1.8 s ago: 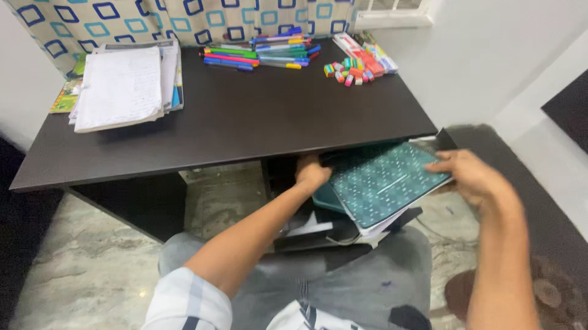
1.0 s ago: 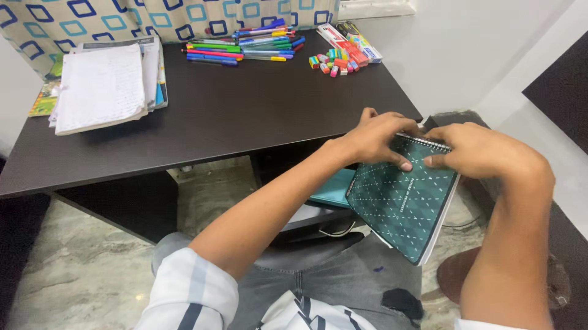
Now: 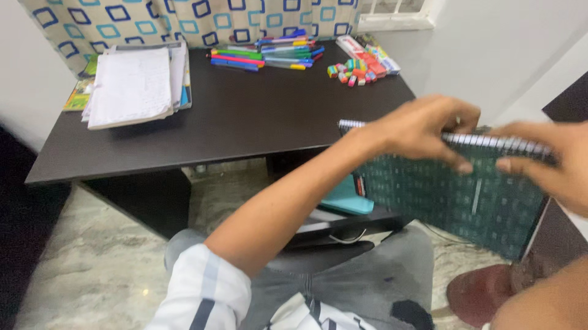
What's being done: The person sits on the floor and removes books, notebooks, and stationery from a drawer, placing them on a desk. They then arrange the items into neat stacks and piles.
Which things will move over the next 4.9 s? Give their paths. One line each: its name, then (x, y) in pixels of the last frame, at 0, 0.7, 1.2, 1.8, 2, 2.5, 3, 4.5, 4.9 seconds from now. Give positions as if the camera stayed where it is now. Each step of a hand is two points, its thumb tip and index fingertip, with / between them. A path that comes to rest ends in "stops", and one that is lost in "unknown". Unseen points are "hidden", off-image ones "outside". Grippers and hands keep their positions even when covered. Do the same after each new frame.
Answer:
green spiral notebook: (446, 191) (329, 47) (244, 64) (152, 74) (145, 80) (134, 76) (124, 69) stops
left hand: (463, 172)/(451, 134) (282, 8)/(268, 18) (213, 83)/(202, 78) (124, 86)/(100, 81) (117, 88)/(101, 89) (99, 89)/(100, 85) (97, 96)/(79, 100) (139, 88)/(127, 91) (309, 160)/(296, 171)
right hand: (495, 167)/(489, 142) (361, 89)/(364, 65) (276, 79)/(276, 66) (186, 76)/(190, 74) (173, 78)/(186, 79) (152, 124)/(157, 84) (155, 123)/(160, 80) (179, 101)/(184, 100) (303, 133)/(307, 136)

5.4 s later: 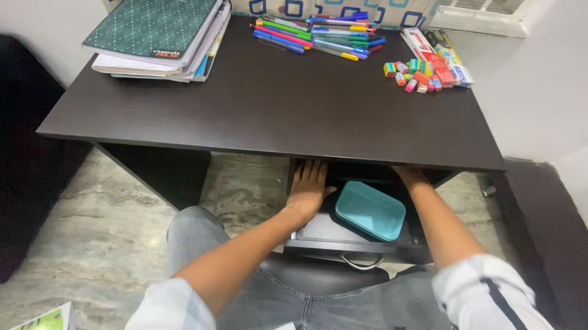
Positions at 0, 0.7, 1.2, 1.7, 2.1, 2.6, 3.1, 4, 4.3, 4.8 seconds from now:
teal plastic box: (369, 211) (369, 211) (369, 211) (369, 211) (369, 211) (369, 211) (387, 235) hidden hidden hidden
white plastic lid: hidden hidden (356, 178) (360, 199) (360, 199) (370, 197) (384, 208) hidden hidden hidden
dark drawer with metal handle: (362, 251) (362, 251) (362, 251) (362, 251) (362, 251) (362, 251) (362, 251) (362, 251) (362, 251) (361, 237)
left hand: (336, 188)/(325, 160) (324, 184)/(312, 162) (330, 188)/(322, 154) (331, 182)/(318, 154) (327, 196)/(317, 175) (351, 201)/(329, 184) (364, 221)/(355, 213) (343, 206)/(323, 187) (350, 179)/(340, 177) (359, 224)/(352, 201)
right hand: (378, 142)/(389, 131) (327, 146)/(334, 125) (344, 166)/(358, 142) (379, 155)/(387, 142) (333, 134)/(339, 119) (349, 186)/(347, 168) (382, 241)/(393, 193) (389, 159)/(393, 154) (384, 217)/(392, 192) (356, 171)/(358, 159)

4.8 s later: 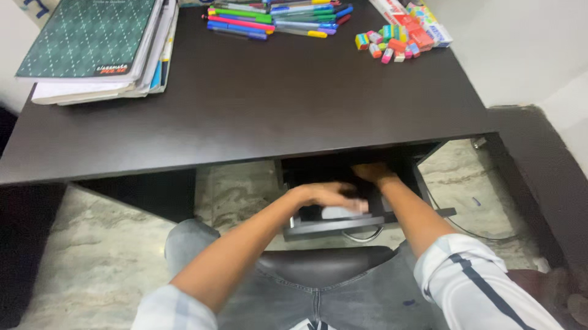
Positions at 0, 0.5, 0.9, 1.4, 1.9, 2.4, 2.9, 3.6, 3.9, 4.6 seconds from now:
dark drawer with metal handle: (362, 224) (356, 199) (352, 184) (358, 181) (350, 171) stops
orange eraser: hidden hidden hidden hidden hidden (394, 42) (356, 65) (340, 77) stops
left hand: (359, 211)/(349, 186) (338, 215)/(347, 186) (332, 189)/(332, 170) (345, 197)/(351, 188) (327, 97)/(326, 83) (349, 65)/(340, 56) (349, 59)/(348, 47) (335, 81)/(339, 53) (328, 94)/(336, 50) (339, 87)/(345, 54)
right hand: (349, 154)/(350, 141) (340, 169)/(342, 165) (364, 183)/(363, 169) (361, 174)/(368, 171) (396, 109)/(401, 107) (395, 43)/(407, 26) (360, 65)/(366, 52) (336, 83)/(341, 72) (334, 81)/(338, 72) (339, 87)/(341, 66)

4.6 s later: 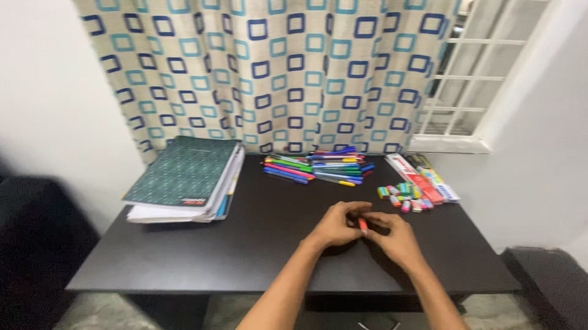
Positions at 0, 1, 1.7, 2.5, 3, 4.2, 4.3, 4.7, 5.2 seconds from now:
orange eraser: (362, 224) (357, 223) (359, 224) (364, 231) (410, 234) (436, 227) (436, 226) (432, 225) (432, 225)
pink eraser with printed sleeve: hidden (398, 216) (368, 226) (371, 233) (417, 235) (442, 224) stops
colorful DOMS pencil box: (434, 179) (434, 179) (434, 179) (434, 179) (434, 179) (434, 179) (434, 179) (434, 179) (420, 172)
left hand: (363, 232)/(368, 206) (357, 206)/(353, 199) (359, 235)/(357, 208) (362, 237)/(365, 211) (411, 243)/(411, 216) (437, 232)/(438, 219) (438, 232)/(436, 217) (399, 214)/(394, 204) (377, 195)/(370, 191)
right hand: (363, 232)/(365, 214) (396, 220)/(399, 212) (370, 235)/(371, 211) (371, 240)/(368, 223) (420, 244)/(416, 225) (445, 231)/(444, 220) (446, 232)/(445, 220) (451, 221)/(453, 214) (418, 186)/(432, 179)

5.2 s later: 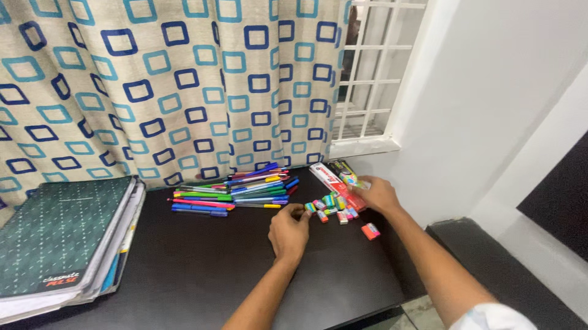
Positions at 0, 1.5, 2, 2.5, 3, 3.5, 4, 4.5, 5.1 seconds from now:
red and white pencil box: (336, 186) (341, 177) (337, 152) (234, 157) (105, 200) (97, 227) (73, 235) stops
colorful DOMS pencil box: (349, 176) hidden (322, 134) (226, 140) (90, 195) (66, 228) (59, 234) (44, 239) (44, 239)
left hand: (309, 211)/(302, 208) (306, 210)/(302, 207) (319, 200)/(298, 188) (241, 194)/(235, 182) (86, 224)/(98, 221) (55, 236)/(50, 237) (48, 246)/(40, 245) (83, 212)/(82, 206) (306, 234)/(300, 223)
right hand: (349, 190)/(361, 180) (342, 181)/(340, 165) (325, 151)/(337, 117) (238, 153)/(237, 144) (110, 202)/(120, 195) (92, 227)/(117, 202) (73, 239)/(89, 223) (123, 220)/(128, 215) (341, 218)/(346, 207)

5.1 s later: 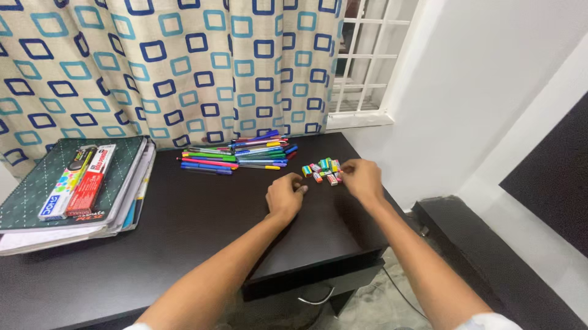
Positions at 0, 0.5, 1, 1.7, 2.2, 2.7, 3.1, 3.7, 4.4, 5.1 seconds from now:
eraser with bluish sleeve: hidden hidden hidden (341, 155) (341, 155) (344, 156) (379, 161) (371, 175) stops
pile of colorful erasers: (323, 171) (323, 162) (321, 154) stops
left hand: (305, 187)/(300, 178) (318, 171)/(310, 165) (316, 160)/(310, 151) (333, 185)/(329, 179) (327, 176)/(322, 175) (326, 175)/(320, 172) (330, 175)/(323, 172) (359, 182)/(353, 175) (357, 184)/(352, 177) (354, 180)/(350, 173)
right hand: (337, 174)/(341, 165) (322, 171)/(327, 160) (323, 162)/(326, 151) (353, 187)/(359, 179) (361, 171)/(368, 167) (349, 160)/(358, 141) (378, 165)/(380, 156) (375, 174)/(376, 175) stops

